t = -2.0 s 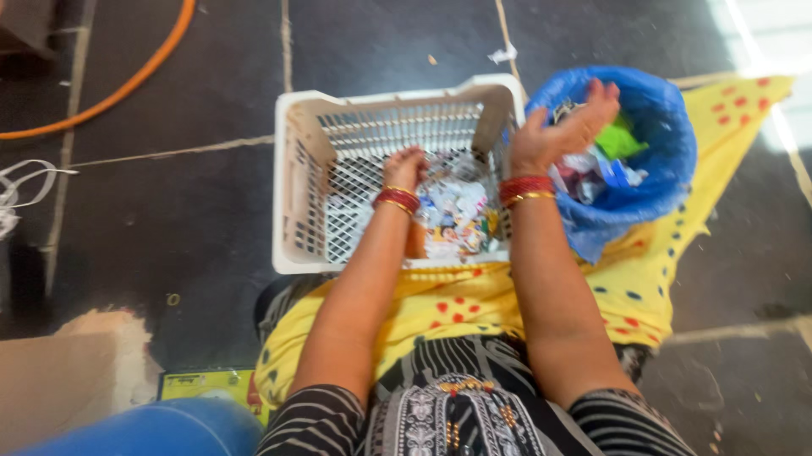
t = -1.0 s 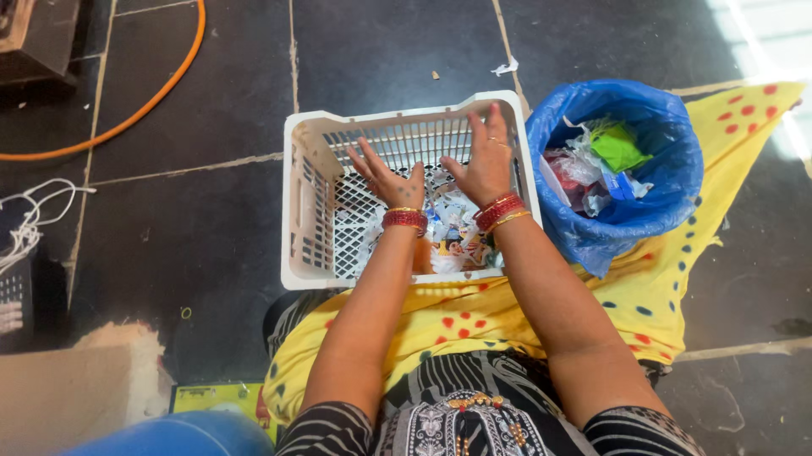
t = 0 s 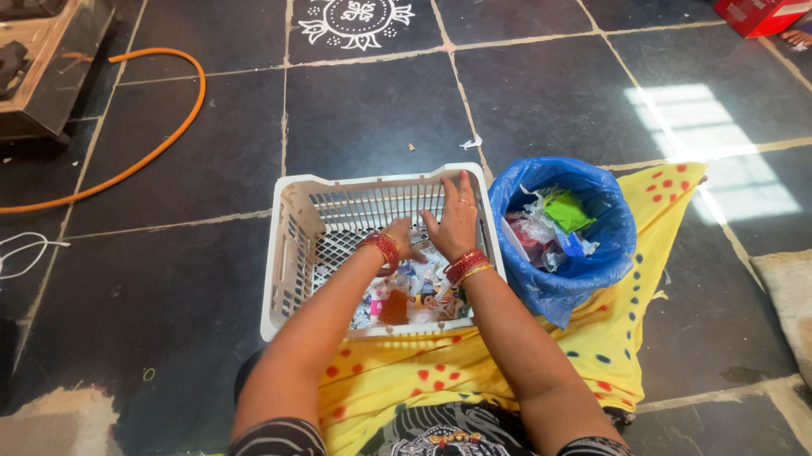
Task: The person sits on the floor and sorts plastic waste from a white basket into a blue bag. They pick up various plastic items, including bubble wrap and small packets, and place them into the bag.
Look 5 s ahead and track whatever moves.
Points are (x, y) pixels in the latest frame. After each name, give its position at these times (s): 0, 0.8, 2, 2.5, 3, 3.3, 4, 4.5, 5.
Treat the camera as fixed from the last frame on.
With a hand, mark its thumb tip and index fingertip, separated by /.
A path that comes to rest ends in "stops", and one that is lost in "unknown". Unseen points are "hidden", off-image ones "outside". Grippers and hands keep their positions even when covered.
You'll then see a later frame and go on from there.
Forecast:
orange plastic piece: (395, 307) hidden (417, 246) (418, 254) (421, 252) (416, 242) (425, 224) (435, 218) (448, 180)
bubble wrap piece: hidden hidden (407, 209) (414, 218) (432, 203) (441, 197) (417, 194) (417, 200) (407, 197)
pink and white packet: (377, 307) hidden hidden hidden hidden hidden (403, 246) (404, 250) (395, 247)
left hand: (424, 263)/(406, 223) (435, 318)/(423, 304) (421, 223)/(414, 222) (424, 236)/(426, 229) (425, 231)/(426, 214) (413, 210)/(426, 213) (413, 217)/(413, 215) (412, 219)/(409, 217) (399, 216)/(396, 213)
right hand: (423, 212)/(445, 178) (428, 211)/(442, 179) (418, 218)/(423, 214) (425, 226)/(426, 220) (428, 222)/(428, 215) (429, 216)/(430, 211) (444, 210)/(439, 208) (456, 194)/(450, 190) (470, 185)/(467, 174)

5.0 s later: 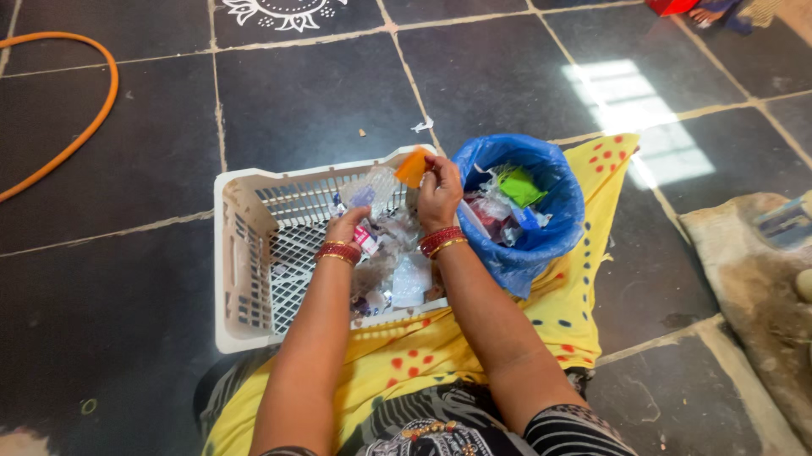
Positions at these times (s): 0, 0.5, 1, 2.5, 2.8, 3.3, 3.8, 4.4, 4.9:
orange plastic piece: (411, 167) (529, 195) stops
bubble wrap piece: (370, 187) (374, 185) (385, 188) (397, 182) (382, 191) (388, 180) (398, 176) (502, 197) (502, 197)
blue and white wrapper: hidden hidden hidden hidden hidden (396, 210) (372, 199) (382, 196) (386, 184)
narrow blue wrapper strip: (339, 203) (340, 201) (340, 200) (353, 198) (349, 200) (369, 205) (355, 194) (364, 192) (354, 192)
left hand: (364, 208)/(361, 205) (366, 201)/(364, 200) (365, 200)/(363, 197) (368, 204)/(371, 205) (363, 198)/(366, 200) (382, 209)/(374, 201) (368, 199)/(364, 198) stops
right hand: (433, 171)/(430, 160) (441, 166)/(475, 143) (412, 173)/(415, 171) (408, 181)/(408, 172) (408, 185)/(397, 177) (406, 180)/(406, 171) (421, 175)/(414, 168) (439, 160)/(460, 142) (412, 183)/(405, 178)

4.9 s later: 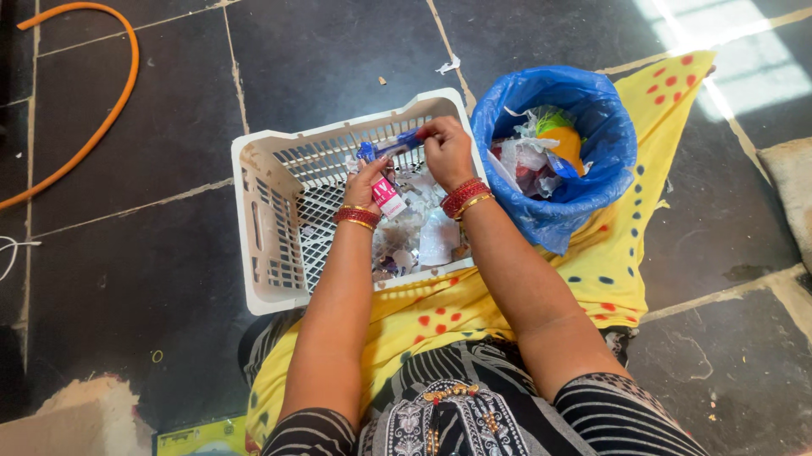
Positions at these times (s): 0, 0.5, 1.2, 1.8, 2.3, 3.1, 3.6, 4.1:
blue and white wrapper: (401, 141) (539, 108) (531, 118) stops
purple foil wrapper: hidden (398, 166) (403, 153) (546, 68) (559, 129) stops
narrow blue wrapper strip: (367, 152) (378, 165) (381, 162) (383, 162) (402, 172) (521, 143) stops
silvery white wrapper scrap: hidden hidden hidden hidden hidden (390, 166) (405, 157) (465, 109)
left hand: (383, 159)/(379, 156) (384, 166)/(387, 146) (386, 160)/(382, 152) (382, 162)/(379, 153) (401, 173)/(396, 162) (384, 169)/(387, 150) (397, 177)/(398, 152) (390, 171)/(383, 153)
right hand: (430, 137)/(422, 132) (481, 115)/(526, 103) (418, 136)/(420, 132) (487, 112)/(518, 96) (397, 157)/(398, 140) (464, 121)/(476, 104) (411, 145)/(411, 144) (478, 106)/(484, 100)

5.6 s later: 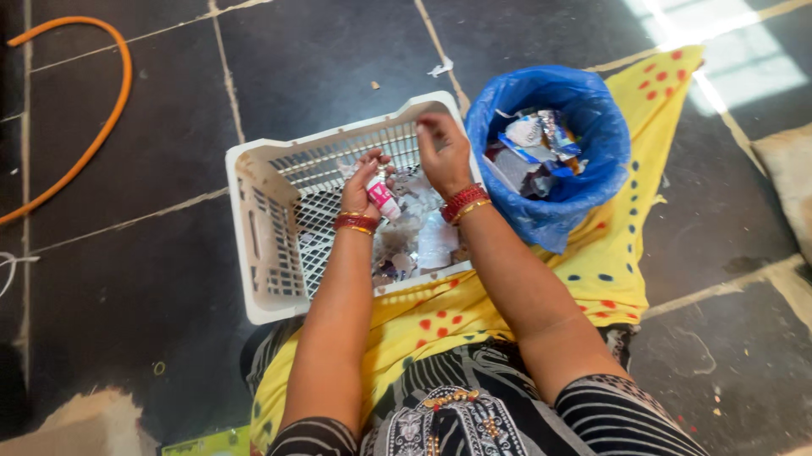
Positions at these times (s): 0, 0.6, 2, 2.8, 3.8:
pink and white packet: (382, 198) (384, 198) (383, 203) (383, 204) (405, 192)
small orange and white wrapper: (384, 170) (381, 173) (396, 155) (433, 127) hidden
clear plastic scrap: (349, 166) hidden (373, 167) (380, 164) (418, 172)
left hand: (373, 163)/(377, 153) (353, 153)/(389, 145) (390, 168)/(392, 160) (387, 167)/(383, 162) (410, 183)/(408, 175)
right hand: (416, 133)/(422, 119) (378, 194)/(383, 162) (402, 144)/(403, 141) (441, 120)/(446, 115) (410, 139)/(409, 139)

